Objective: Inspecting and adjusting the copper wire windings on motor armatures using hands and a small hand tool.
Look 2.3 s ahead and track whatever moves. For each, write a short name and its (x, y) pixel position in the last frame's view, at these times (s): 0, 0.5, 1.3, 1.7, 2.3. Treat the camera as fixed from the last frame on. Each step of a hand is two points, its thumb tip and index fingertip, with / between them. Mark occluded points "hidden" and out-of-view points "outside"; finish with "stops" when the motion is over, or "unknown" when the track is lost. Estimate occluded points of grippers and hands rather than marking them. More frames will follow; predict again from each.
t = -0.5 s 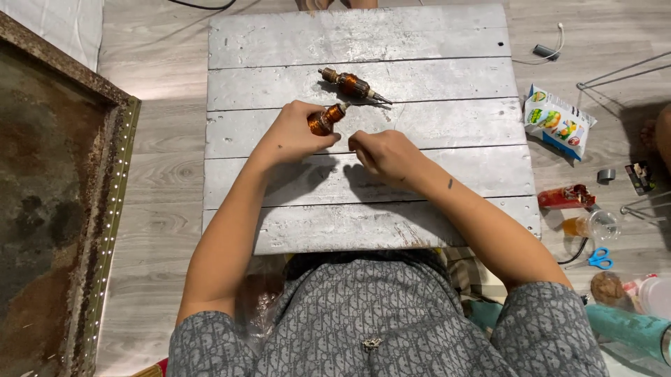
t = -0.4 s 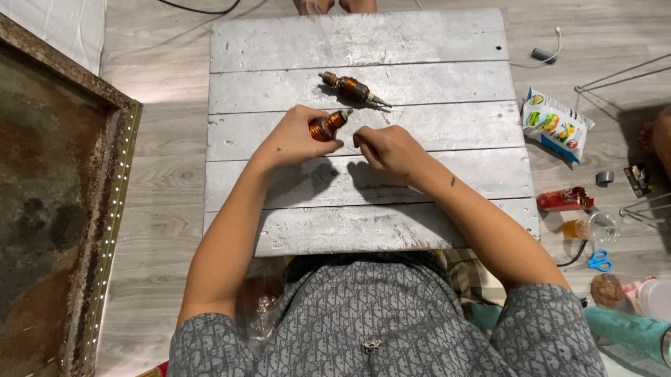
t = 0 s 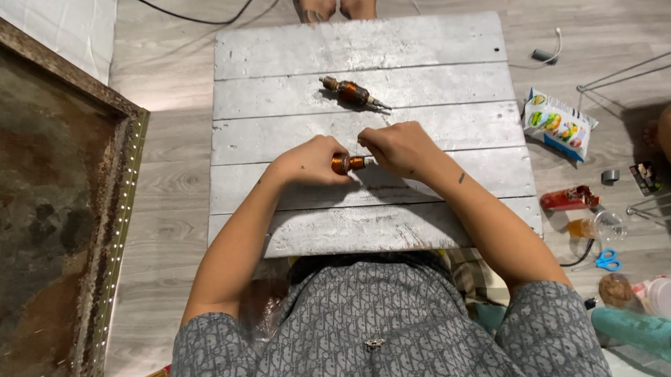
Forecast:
copper-wound armature with white tip: (346, 163) (342, 148) (343, 155) (343, 152) (329, 126)
left hand: (346, 178)/(341, 179) (343, 161)/(335, 154) (352, 172)/(348, 168) (339, 167)/(334, 160) (347, 141)/(337, 141)
right hand: (369, 138)/(372, 146) (363, 140)/(360, 146) (368, 134)/(368, 141) (361, 137)/(364, 145) (360, 135)/(358, 141)

